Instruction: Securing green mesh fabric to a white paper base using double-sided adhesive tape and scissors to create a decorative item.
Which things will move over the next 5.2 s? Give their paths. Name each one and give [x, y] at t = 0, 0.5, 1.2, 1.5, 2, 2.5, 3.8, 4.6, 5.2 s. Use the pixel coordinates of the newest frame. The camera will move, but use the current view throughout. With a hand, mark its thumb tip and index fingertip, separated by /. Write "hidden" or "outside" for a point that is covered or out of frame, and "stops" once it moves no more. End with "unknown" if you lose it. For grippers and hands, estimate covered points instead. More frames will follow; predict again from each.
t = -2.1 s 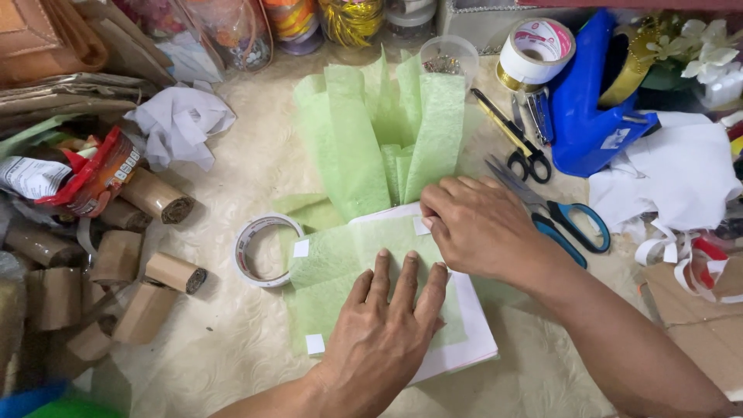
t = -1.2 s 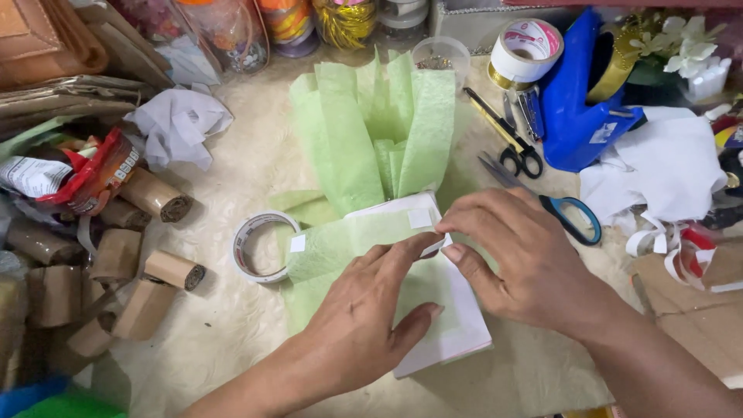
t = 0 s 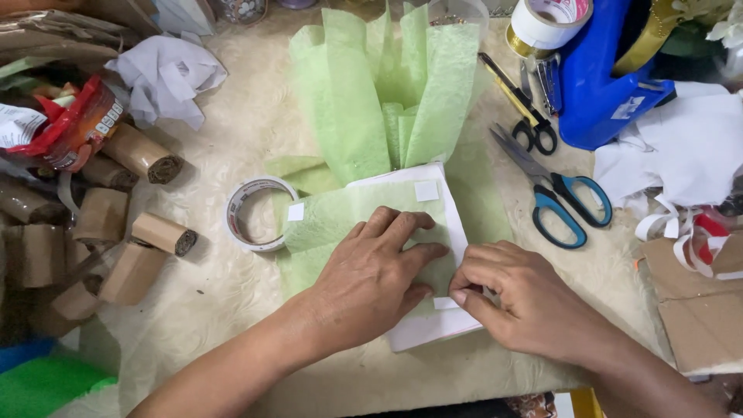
green mesh fabric sheet: [354, 226] [354, 226] [354, 226] [354, 226] [354, 226] [354, 226] [397, 270] [402, 263] [434, 259]
small white tape square with backing: [445, 303] [441, 304] [449, 297] [449, 297] [449, 297] [449, 297] [449, 297] [462, 281] [480, 290]
small white tape backing paper: [426, 190] [426, 190] [426, 190] [426, 190] [426, 190] [426, 190] hidden [415, 186] [446, 182]
left hand: [426, 287]/[441, 249] [438, 324]/[439, 251] [438, 302]/[426, 256] [448, 294]/[445, 296] [444, 292]/[449, 284] [445, 298]/[448, 285] [414, 209]/[391, 165] [384, 201]/[379, 186] [429, 206]/[426, 166]
right hand: [456, 290]/[460, 303] [456, 293]/[458, 302] [477, 257]/[473, 240] [474, 236]/[471, 222] [469, 227]/[459, 214] [428, 219]/[418, 196] [432, 219]/[420, 181] [446, 183]/[429, 165] [458, 175]/[453, 187]

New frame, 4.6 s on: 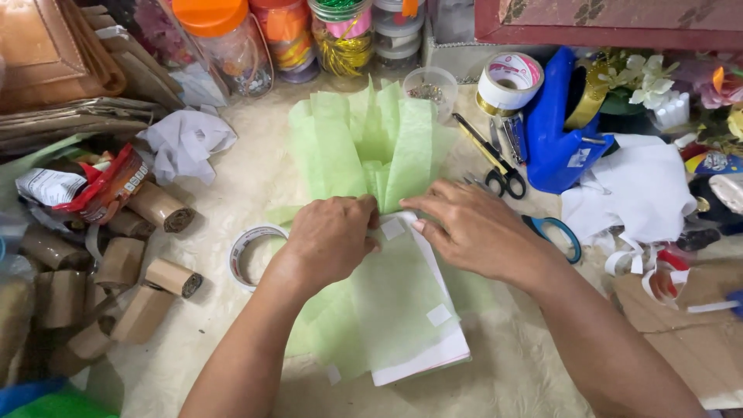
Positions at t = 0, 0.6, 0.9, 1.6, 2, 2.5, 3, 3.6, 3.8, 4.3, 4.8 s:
green mesh fabric sheet: [377, 296] [394, 290] [404, 289] [405, 281] [407, 292] [403, 303] [403, 300] [399, 300] [399, 298] [406, 305] [402, 304]
small white tape square with backing: [438, 315] [447, 320] [457, 322] [454, 303] [460, 306] [456, 316] [460, 311] [450, 309] [457, 310] [463, 320] [452, 317]
small white tape backing paper: [392, 229] [413, 225] [418, 216] [423, 211] [418, 218] hidden hidden hidden hidden hidden hidden
left hand: [370, 243]/[366, 230] [403, 246]/[401, 211] [414, 229]/[417, 225] [401, 226]/[408, 227] [411, 232]/[409, 230] [408, 235]/[393, 246] [412, 243]/[399, 241] [411, 241]/[381, 250] [407, 239]/[392, 251] [409, 240]/[384, 253] [411, 240]/[393, 255]
right hand: [420, 226]/[406, 210] [427, 218]/[424, 229] [428, 209]/[430, 219] [433, 194]/[434, 186] [429, 220]/[435, 223] [431, 229]/[436, 236] [441, 234]/[437, 239] [431, 239]/[441, 244] [441, 236]/[440, 242] [446, 238]/[435, 243] [435, 240]/[448, 249]

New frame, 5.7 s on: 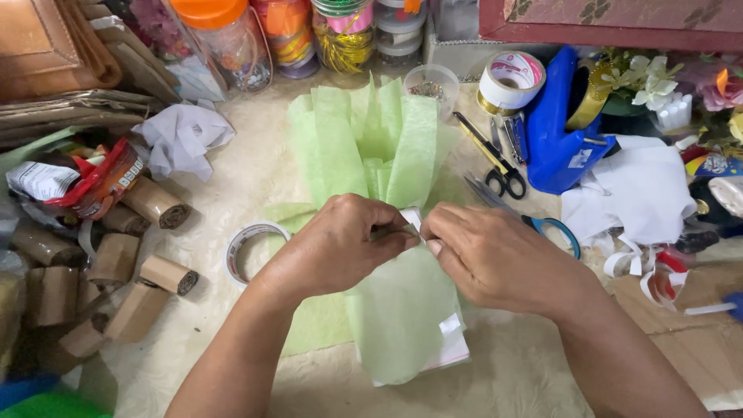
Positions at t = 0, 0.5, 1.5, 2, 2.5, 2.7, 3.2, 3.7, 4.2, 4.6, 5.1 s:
green mesh fabric sheet: [403, 308] [403, 313] [406, 311] [416, 299] [434, 271] [436, 263] [429, 159] [458, 161] [416, 144] [414, 148] [395, 156]
small white tape square with backing: [449, 324] [451, 330] [453, 338] [473, 330] [500, 299] [503, 289] [498, 221] [498, 227] [457, 198] [455, 203] hidden
small white tape backing paper: hidden hidden hidden [552, 157] [544, 211] stops
left hand: [411, 239]/[388, 255] [419, 243]/[376, 255] [418, 245]/[402, 257] [415, 237]/[409, 242] [411, 214]/[403, 225] [406, 206]/[395, 217] [499, 329]/[486, 295] [465, 222]/[466, 186] [426, 201]/[436, 200] [434, 210]/[440, 204] [399, 249]/[435, 221]
right hand: [433, 243]/[445, 252] [435, 243]/[443, 251] [436, 240]/[441, 249] [577, 155]/[572, 163] [675, 127]/[668, 109] [514, 199]/[489, 194] [493, 172]/[477, 183] [507, 170]/[484, 171] [476, 207]/[475, 211] [463, 209]/[470, 211] [473, 211]/[479, 222]

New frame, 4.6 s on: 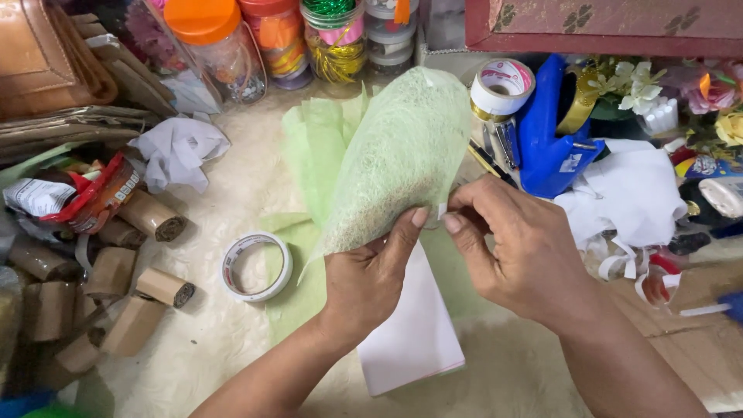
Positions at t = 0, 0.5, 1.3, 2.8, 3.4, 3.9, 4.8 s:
green mesh fabric sheet: [401, 157] [384, 164] [386, 178] [386, 170] [394, 164] stops
left hand: [422, 217]/[428, 212] [391, 256]/[427, 228] [404, 265]/[430, 233] [393, 256]/[427, 231] [400, 261]/[420, 230] [398, 261]/[418, 250] [401, 259]/[421, 241]
right hand: [450, 216]/[458, 218] [460, 217]/[467, 228] [470, 238]/[468, 245] [467, 239]/[464, 241] [464, 232]/[460, 233] [469, 230]/[463, 231] [458, 237]/[460, 235]

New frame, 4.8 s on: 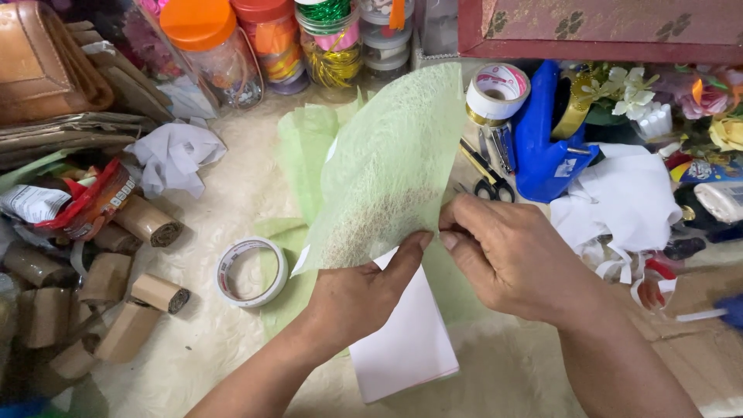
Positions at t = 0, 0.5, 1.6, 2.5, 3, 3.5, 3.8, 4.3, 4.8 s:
green mesh fabric sheet: [389, 168] [394, 168] [459, 260] [465, 344] [430, 332] [448, 373] [429, 367] [414, 356] [407, 360]
left hand: [395, 261]/[414, 242] [418, 244]/[402, 256] [437, 323]/[452, 290] [442, 280]/[419, 287] [439, 293]/[396, 312] [444, 330]/[408, 347] [439, 316]/[387, 319] [428, 297]/[389, 303] [425, 295]/[386, 302]
right hand: [449, 238]/[451, 237] [484, 218]/[479, 219] [532, 232]/[505, 232] [473, 275]/[443, 263] [459, 278]/[454, 274] [479, 315]/[469, 304] [467, 303]/[475, 308] [449, 295]/[468, 293] [448, 290]/[463, 297]

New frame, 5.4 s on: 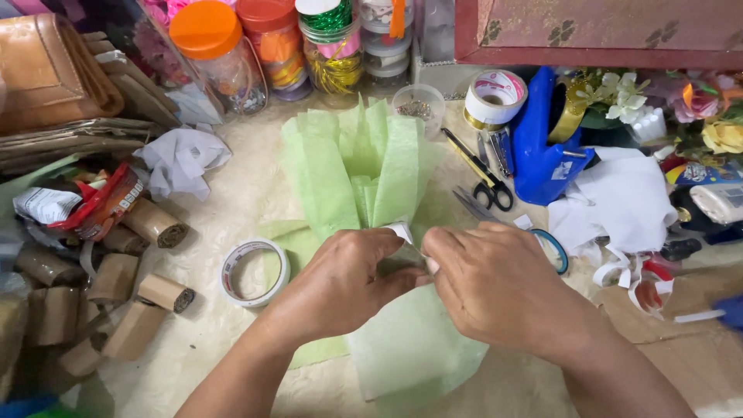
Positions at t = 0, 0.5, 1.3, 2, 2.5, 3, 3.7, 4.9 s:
green mesh fabric sheet: [412, 337] [412, 328] [388, 344] [414, 330] [407, 327] [408, 312] [388, 320] [394, 322]
left hand: [424, 276]/[376, 278] [417, 290]/[397, 290] [418, 303]/[404, 301] [410, 285]/[408, 280] [407, 260]/[419, 238] [415, 235]/[422, 244] [423, 250]/[409, 262] [429, 258]/[376, 264]
right hand: [445, 262]/[452, 271] [441, 280]/[467, 290] [435, 289]/[456, 283] [458, 263]/[488, 273] [453, 257]/[472, 266] [463, 244]/[486, 255] [475, 245]/[481, 255] [447, 255]/[463, 262]

